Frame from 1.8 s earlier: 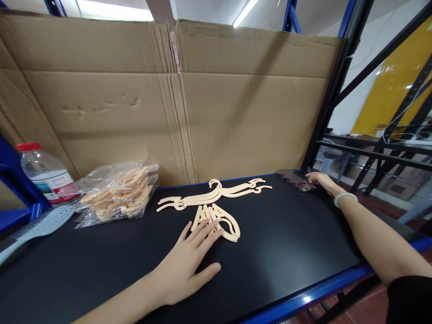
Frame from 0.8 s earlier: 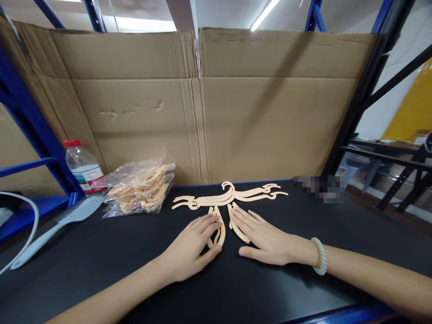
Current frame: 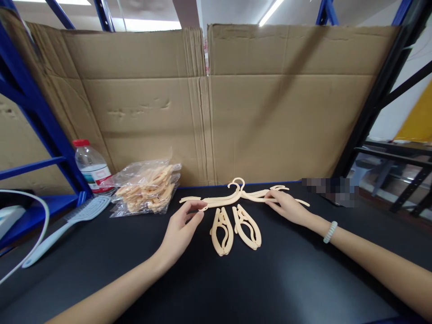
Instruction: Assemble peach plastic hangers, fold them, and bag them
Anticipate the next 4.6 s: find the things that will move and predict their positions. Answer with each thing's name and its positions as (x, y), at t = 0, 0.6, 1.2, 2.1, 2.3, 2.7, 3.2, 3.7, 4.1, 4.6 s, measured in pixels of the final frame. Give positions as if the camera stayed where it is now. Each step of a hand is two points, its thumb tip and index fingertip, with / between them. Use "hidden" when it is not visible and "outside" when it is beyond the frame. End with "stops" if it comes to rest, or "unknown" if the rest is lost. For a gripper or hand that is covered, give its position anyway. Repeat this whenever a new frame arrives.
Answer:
peach folding plastic hanger: (240, 196) (241, 191) (240, 194) (235, 196) (236, 196) (239, 206) (240, 255) (240, 252) (241, 254) (266, 218)
left hand: (204, 210)/(207, 206) (206, 210)/(195, 197) (210, 211)/(202, 196) (215, 220)/(214, 210) (214, 219)/(214, 209) (209, 212)/(202, 200) (232, 240)/(228, 230) (231, 241)/(231, 232) (232, 245)/(231, 235) (229, 252)/(236, 228)
right hand: (267, 200)/(267, 202) (270, 204)/(261, 201) (273, 208)/(262, 205) (276, 200)/(270, 195) (271, 203)/(267, 192) (275, 200)/(271, 187) (256, 252)/(245, 250) (258, 267)/(240, 250) (262, 264)/(244, 254) (267, 218)/(261, 212)

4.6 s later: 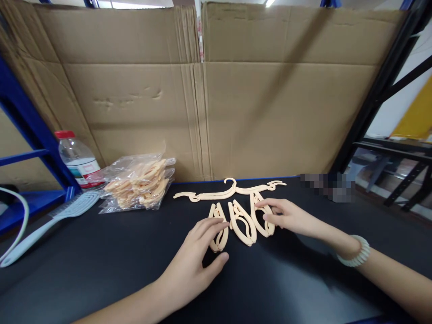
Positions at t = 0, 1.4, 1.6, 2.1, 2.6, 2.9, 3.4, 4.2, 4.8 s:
peach folding plastic hanger: (234, 190) (237, 189) (241, 181) (235, 186) (229, 188) (231, 187) (230, 183) (232, 250) (233, 244)
left hand: (222, 250)/(230, 225) (205, 218)/(209, 213) (201, 214)/(202, 210) (201, 213)/(188, 192) (197, 210)/(199, 201) (198, 209)/(198, 202) (197, 206)/(195, 197) (217, 227)/(213, 212) (224, 237)/(224, 223)
right hand: (263, 214)/(256, 208) (267, 196)/(266, 199) (270, 193)/(268, 192) (269, 199)/(263, 194) (275, 195)/(266, 190) (282, 191)/(269, 186) (274, 191)/(271, 182) (249, 250)/(237, 249) (255, 268)/(235, 240)

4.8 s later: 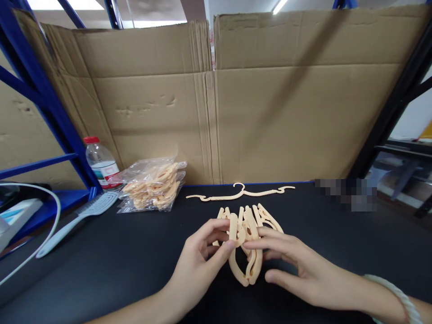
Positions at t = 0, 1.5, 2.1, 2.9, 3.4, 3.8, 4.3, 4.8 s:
peach folding plastic hanger: (245, 249) (291, 222) stops
peach folding plastic hanger: (243, 192) (243, 191) (245, 188) (240, 186) (241, 192) (242, 190) (250, 245) (246, 247)
left hand: (236, 242)/(236, 227) (216, 218)/(216, 210) (214, 217)/(214, 211) (214, 220)/(213, 199) (214, 215)/(215, 206) (213, 212)/(211, 202) (224, 225)/(220, 221) (233, 236)/(229, 226)
right hand: (268, 276)/(247, 245) (288, 194)/(287, 197) (285, 193)/(285, 194) (290, 198)/(290, 196) (293, 195)/(281, 194) (281, 202)/(274, 197) (277, 211)/(272, 197) (260, 250)/(246, 243)

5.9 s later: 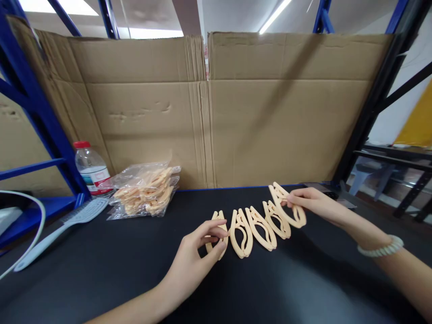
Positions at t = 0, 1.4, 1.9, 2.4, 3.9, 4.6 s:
peach folding plastic hanger: (277, 221) (250, 199) stops
peach folding plastic hanger: (289, 205) (267, 198) (269, 201) (266, 198) (277, 297) (262, 246)
clear plastic bag: (142, 176) (120, 179) (209, 187) (267, 252) (252, 264) (257, 274)
left hand: (225, 242)/(228, 225) (185, 193)/(189, 176) (200, 216)/(211, 222) (238, 276)/(249, 276) (232, 320)/(263, 269) (231, 323)/(263, 286)
right hand: (282, 200)/(284, 211) (249, 217)/(243, 203) (273, 188)/(264, 189) (280, 196)/(259, 184) outside (262, 202)/(248, 202)

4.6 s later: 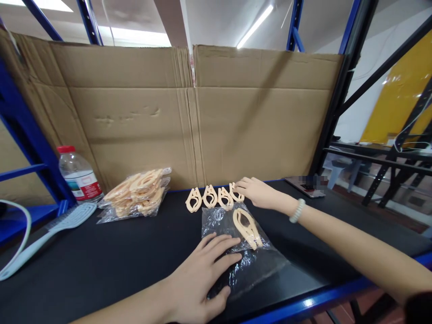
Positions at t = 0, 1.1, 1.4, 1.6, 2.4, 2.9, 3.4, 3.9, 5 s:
peach folding plastic hanger: (210, 196) (210, 196) (210, 196) (210, 196) (210, 196) (210, 196) (210, 196) (218, 197) (228, 242)
peach folding plastic hanger: (225, 199) (225, 199) (225, 199) (223, 199) (261, 195) (250, 257) (236, 221) stops
peach folding plastic hanger: (237, 193) (254, 275) (212, 228) stops
clear plastic bag: (240, 248) (235, 245) (230, 233) (236, 249) (236, 249) (234, 249) (235, 247) (233, 247) (229, 231)
left hand: (220, 292)/(246, 259) (220, 273)/(242, 247) (218, 275)/(242, 247) (220, 275)/(243, 250) (219, 273)/(241, 249) (218, 269)/(238, 241) (218, 271)/(241, 248) (216, 273)/(239, 249) (211, 258)/(231, 229)
right hand: (246, 195)/(234, 196) (282, 291)/(268, 291) (241, 270)/(226, 263) (236, 205)/(225, 205) (273, 191)/(269, 190) (272, 284)/(261, 285) (228, 199)/(219, 199) (229, 194)/(225, 194) (233, 271)/(234, 277)

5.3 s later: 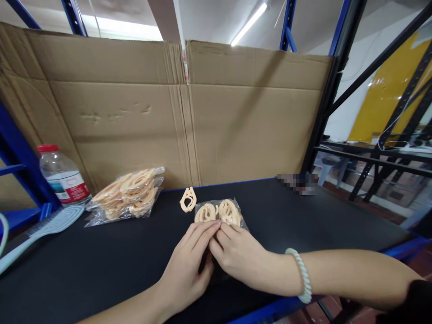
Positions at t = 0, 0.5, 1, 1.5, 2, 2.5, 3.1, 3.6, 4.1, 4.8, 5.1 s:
peach folding plastic hanger: (188, 200) (188, 201) (203, 197) (256, 260) (229, 219) (230, 221) (227, 252) (221, 256) (211, 261) (138, 170) (144, 183)
peach folding plastic hanger: (207, 215) (208, 218) (208, 218) (208, 218) (208, 218) (205, 227) (197, 268) (182, 281) (158, 301) (105, 173) (117, 187)
clear plastic bag: (219, 219) (226, 241) (227, 242) (228, 244) (224, 243) (223, 238) (219, 268) (206, 273) (185, 280) (120, 172) (130, 185)
left hand: (208, 254)/(225, 228) (209, 253)/(228, 240) (210, 249)/(228, 240) (208, 247)/(228, 235) (205, 245)/(223, 235) (196, 270)/(200, 276) (182, 311)/(199, 303) unknown
right hand: (217, 250)/(212, 242) (207, 189)/(190, 191) (211, 195)/(205, 194) (281, 253)/(273, 251) (241, 236)/(235, 233) (257, 239)/(261, 241) (261, 262)/(258, 270) unknown

